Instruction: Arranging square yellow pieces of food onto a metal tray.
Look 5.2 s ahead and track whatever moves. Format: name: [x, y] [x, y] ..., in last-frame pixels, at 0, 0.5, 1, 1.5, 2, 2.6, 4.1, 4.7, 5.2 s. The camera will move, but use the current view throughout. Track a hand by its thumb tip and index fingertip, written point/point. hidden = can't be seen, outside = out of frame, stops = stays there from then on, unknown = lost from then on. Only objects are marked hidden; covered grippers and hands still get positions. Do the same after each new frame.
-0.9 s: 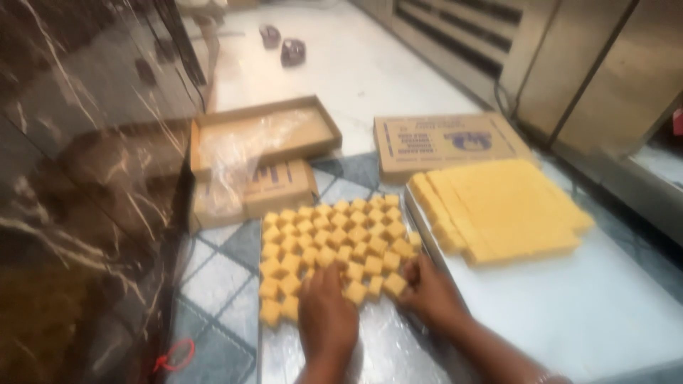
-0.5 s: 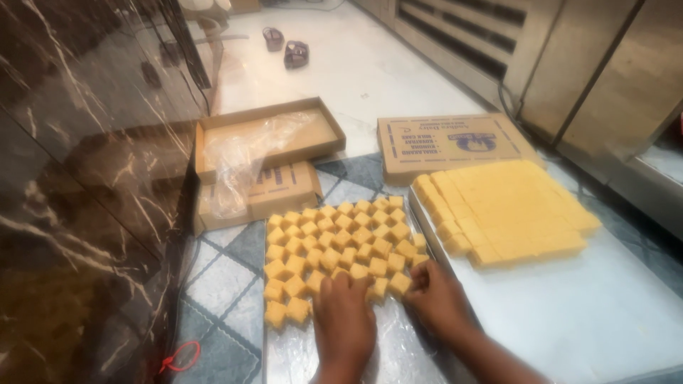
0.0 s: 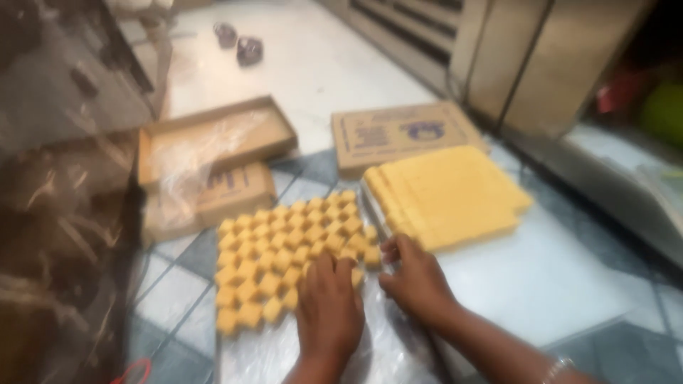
metal tray: [309, 320] [309, 320] [309, 320] [309, 320] [309, 320] [318, 318] [330, 354] stops
clear plastic sheet: [283, 354] [283, 354] [283, 354] [283, 354] [283, 354] outside outside outside [266, 341]
yellow food cube: [508, 222] [508, 222] [515, 230] [389, 271] [364, 274] [394, 336] stops
left hand: [350, 288]/[349, 268] [478, 277]/[472, 245] [498, 287]/[496, 255] [364, 307]/[358, 281] [352, 328]/[343, 301] outside outside [208, 342]/[215, 330] [228, 324]/[217, 311]
right hand: [385, 276]/[390, 253] [491, 240]/[496, 213] [497, 238]/[510, 229] [387, 275]/[393, 251] [359, 284]/[369, 262] [405, 371]/[411, 375] [427, 367]/[409, 341] [397, 308]/[396, 297] [393, 243]/[391, 245]

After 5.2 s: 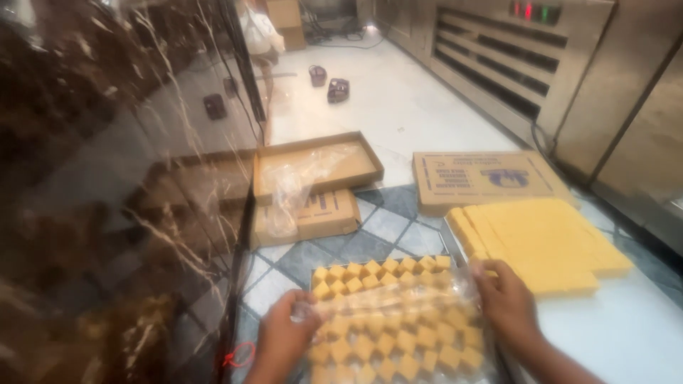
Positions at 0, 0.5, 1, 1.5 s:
left hand: [324, 317]/[314, 305] [311, 283]/[305, 289] [305, 286]/[307, 273] [395, 327]/[365, 287]
right hand: [475, 271]/[471, 272] [458, 265]/[457, 264] [457, 269]/[452, 259] [413, 327]/[427, 284]

